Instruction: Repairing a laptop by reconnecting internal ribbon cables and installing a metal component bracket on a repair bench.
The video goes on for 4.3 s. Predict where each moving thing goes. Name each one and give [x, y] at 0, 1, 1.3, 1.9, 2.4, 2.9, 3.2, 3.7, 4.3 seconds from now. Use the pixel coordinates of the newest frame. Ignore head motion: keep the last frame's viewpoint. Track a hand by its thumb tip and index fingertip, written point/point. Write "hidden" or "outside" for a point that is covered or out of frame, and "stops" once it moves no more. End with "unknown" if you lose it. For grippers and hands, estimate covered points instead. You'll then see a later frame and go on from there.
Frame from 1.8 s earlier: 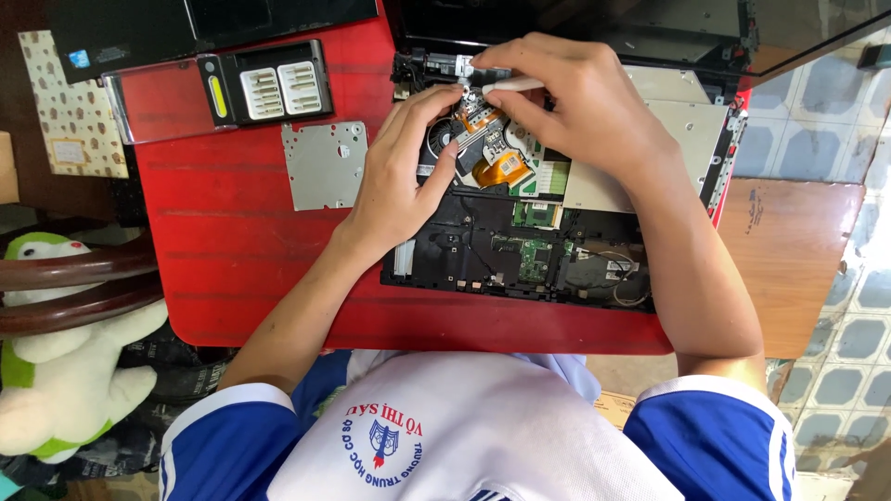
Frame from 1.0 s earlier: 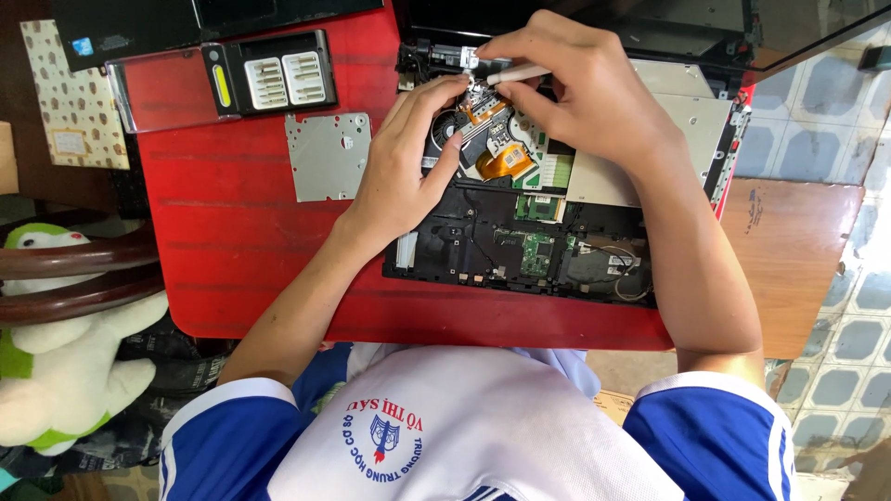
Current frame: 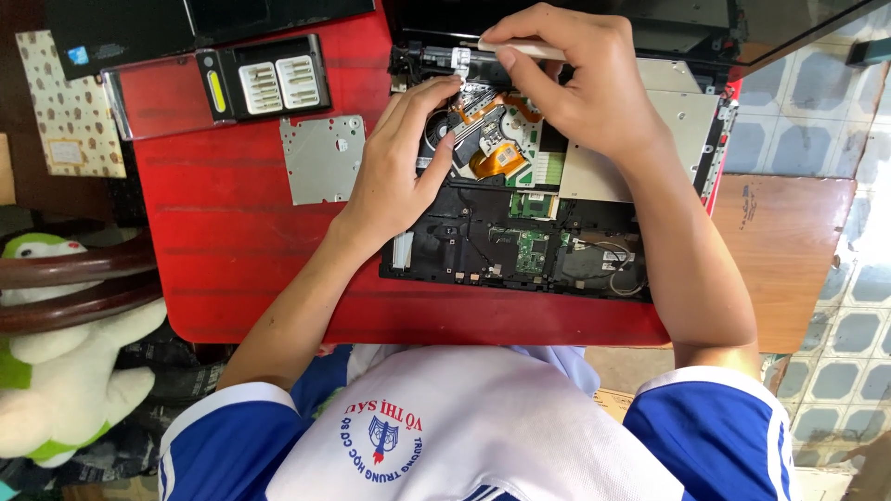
white precision screwdriver: [529, 50] [527, 49] [573, 67] [584, 107] [606, 105] [601, 102] [601, 103] [591, 101] [592, 97]
left hand: [447, 130]/[454, 84] [452, 133]/[459, 87] [456, 129]/[461, 82] [453, 127]/[461, 85] [453, 127]/[462, 82] [514, 162]/[528, 118] [519, 153]/[543, 117] stops
right hand: [503, 46]/[491, 38] [489, 52]/[492, 32] [525, 62]/[557, 71] [548, 91]/[573, 111] [569, 85]/[594, 99] [562, 90]/[584, 98] [562, 90]/[582, 99] [557, 92]/[565, 88] [566, 90]/[567, 77]

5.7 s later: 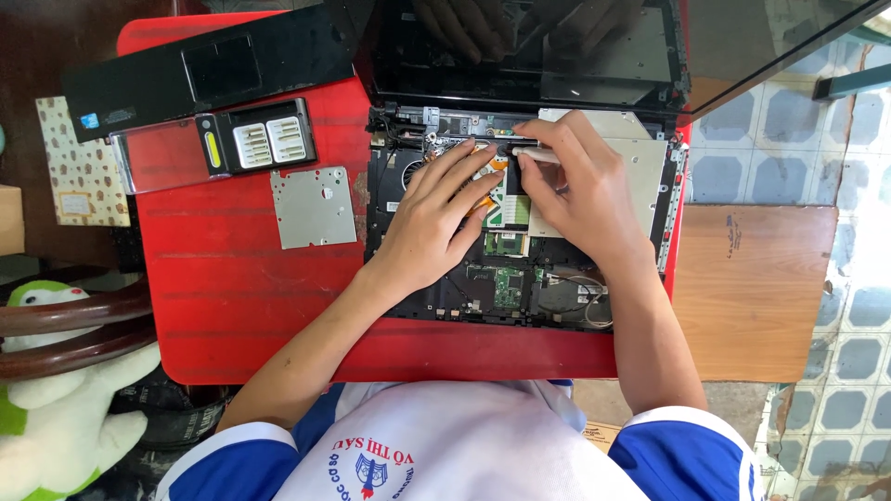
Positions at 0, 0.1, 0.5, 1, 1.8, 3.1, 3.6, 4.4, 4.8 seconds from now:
white precision screwdriver: [540, 154] [539, 154] [539, 154] [540, 156] [544, 159] [541, 158] [548, 187] [546, 180] [547, 178]
right hand: [524, 152]/[513, 128] [523, 152]/[512, 128] [526, 153]/[514, 128] [526, 154]/[521, 137] [522, 150]/[517, 133] [523, 155]/[516, 122] [520, 180]/[518, 161] [523, 162]/[516, 153] [522, 161]/[519, 151]

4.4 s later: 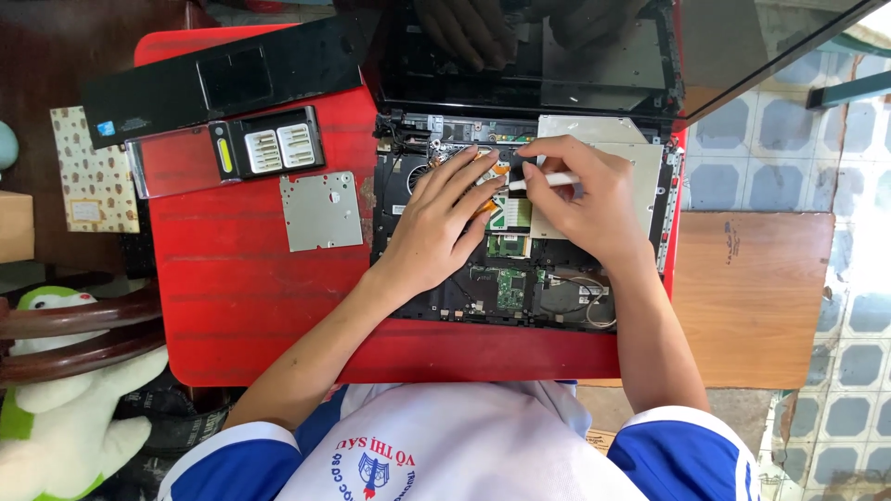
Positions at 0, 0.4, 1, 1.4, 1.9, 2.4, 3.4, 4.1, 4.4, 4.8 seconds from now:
white precision screwdriver: [547, 181] [549, 179] [547, 175] [541, 179] [534, 180] [535, 182] [518, 176] [542, 174] [534, 175] [532, 173]
left hand: [489, 208]/[506, 180] [489, 209]/[505, 181] [486, 202]/[484, 168] [498, 213]/[489, 159] [496, 206]/[490, 159] [494, 206]/[483, 151] stops
right hand: [525, 164]/[518, 155] [524, 163]/[521, 153] [526, 161]/[519, 151] [523, 167]/[516, 156] [511, 173]/[509, 155] [516, 172]/[508, 163] [503, 171]/[498, 152] [527, 166]/[524, 161] [522, 169]/[517, 163] [519, 168]/[512, 148]

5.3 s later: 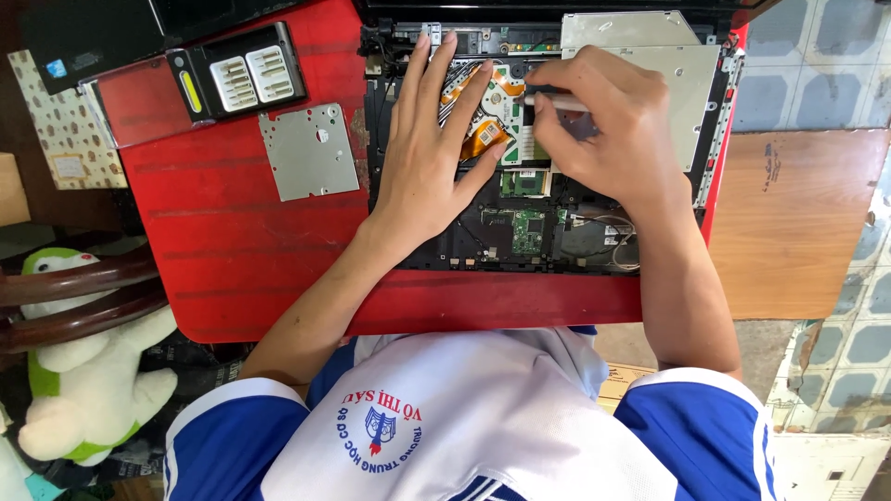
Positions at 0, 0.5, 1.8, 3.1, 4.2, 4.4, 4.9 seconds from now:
left hand: [505, 133]/[490, 65] [506, 133]/[491, 60] [495, 133]/[511, 103] [495, 131]/[502, 80] stops
right hand: [545, 92]/[534, 82] [545, 91]/[536, 90] [546, 93]/[521, 71] [544, 85]/[527, 73] [536, 87]/[526, 55] [539, 74]/[527, 65] [537, 88]/[524, 52]

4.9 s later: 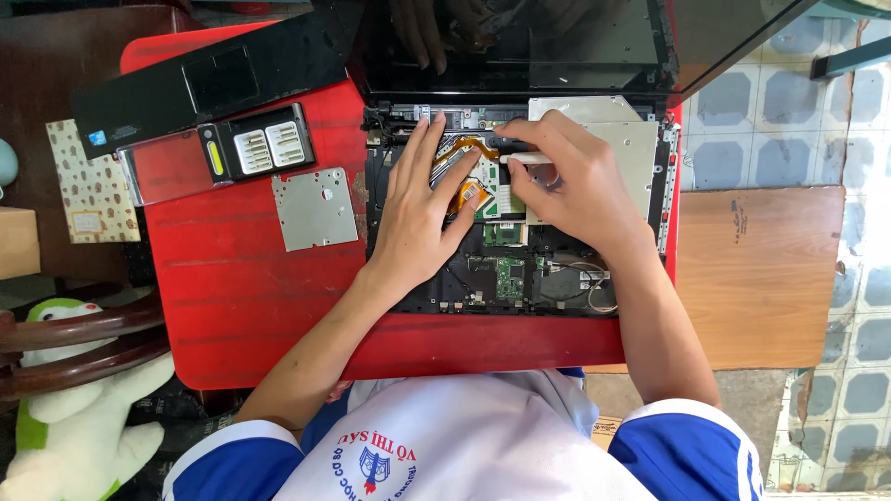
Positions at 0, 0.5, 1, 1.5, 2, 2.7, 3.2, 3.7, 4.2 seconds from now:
white precision screwdriver: [529, 157] [526, 158] [528, 157] [529, 158] [528, 160] [501, 158] [498, 158] stops
right hand: [508, 159]/[495, 132] [509, 159]/[493, 137] [513, 159]/[496, 137] [512, 159]/[496, 138] [513, 159]/[500, 138] [490, 153]/[484, 142] [494, 158]/[481, 141] stops

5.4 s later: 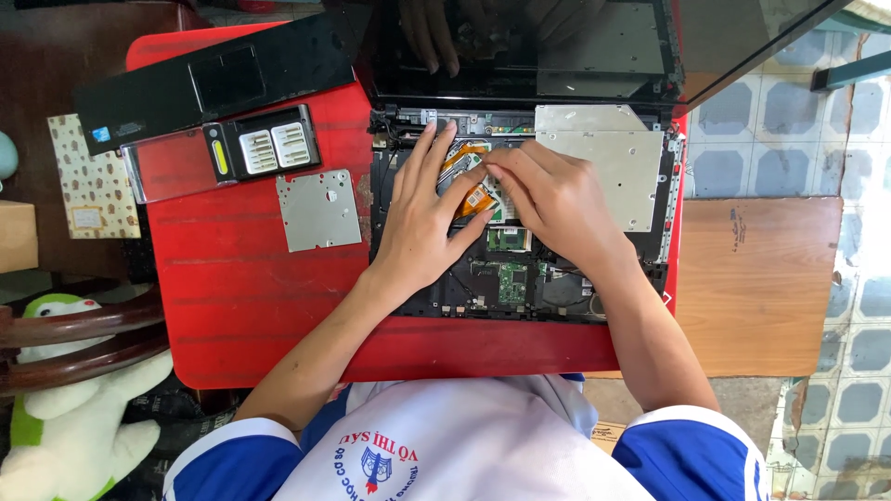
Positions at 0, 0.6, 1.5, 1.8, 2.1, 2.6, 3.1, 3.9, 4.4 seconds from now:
right hand: [494, 166]/[485, 167] [496, 163]/[481, 153] [496, 164]/[485, 147] [493, 161]/[483, 156] [495, 164]/[484, 148] [491, 163]/[482, 153] [497, 164]/[494, 137] stops

